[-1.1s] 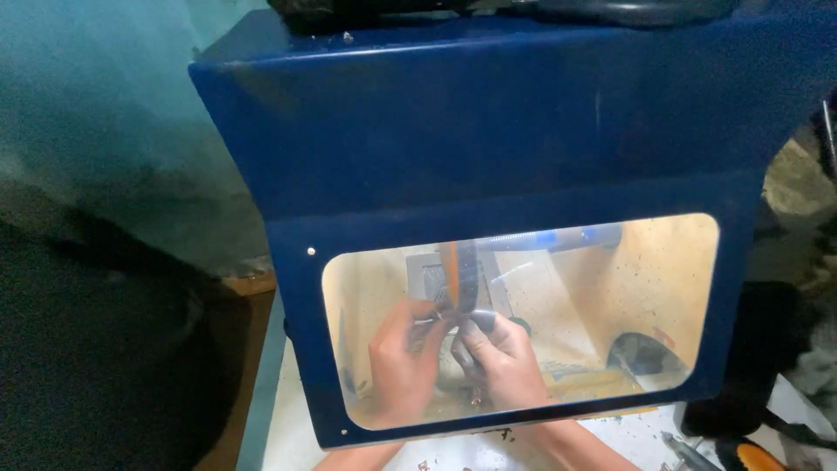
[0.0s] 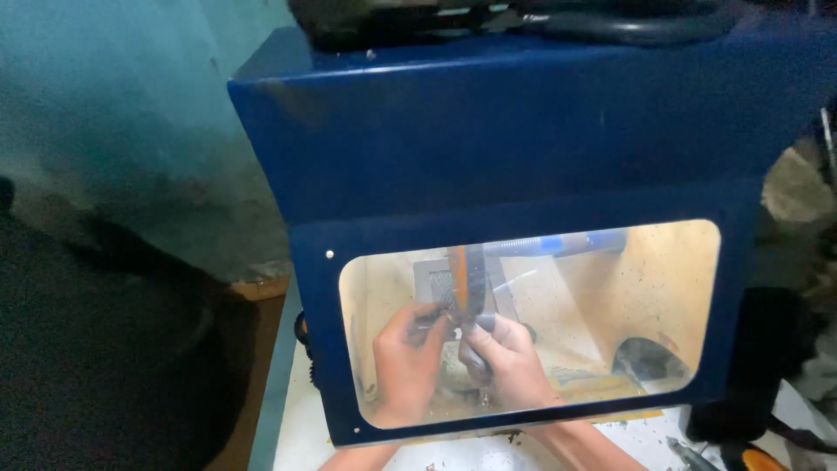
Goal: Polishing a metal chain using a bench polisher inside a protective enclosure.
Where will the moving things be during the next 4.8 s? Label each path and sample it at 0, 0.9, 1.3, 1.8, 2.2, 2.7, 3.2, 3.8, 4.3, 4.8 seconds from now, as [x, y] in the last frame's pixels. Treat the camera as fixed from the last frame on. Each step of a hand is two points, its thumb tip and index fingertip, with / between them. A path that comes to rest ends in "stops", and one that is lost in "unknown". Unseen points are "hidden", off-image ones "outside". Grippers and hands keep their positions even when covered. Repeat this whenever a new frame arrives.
left hand: [447, 316]/[446, 307] [458, 319]/[448, 306] [463, 333]/[460, 317] [456, 332]/[452, 315] [446, 328]/[448, 318] [446, 321]/[446, 310] [452, 318]/[456, 305] [450, 319]/[453, 303] [449, 314]/[448, 300] [449, 312]/[449, 299]
right hand: [463, 321]/[468, 346] [465, 314]/[478, 339] [463, 336]/[460, 353] [467, 333]/[459, 337] [482, 327]/[469, 314] [464, 342]/[450, 347] [461, 315]/[452, 341] [466, 330]/[452, 330] [445, 313]/[441, 323] [452, 319]/[444, 328]

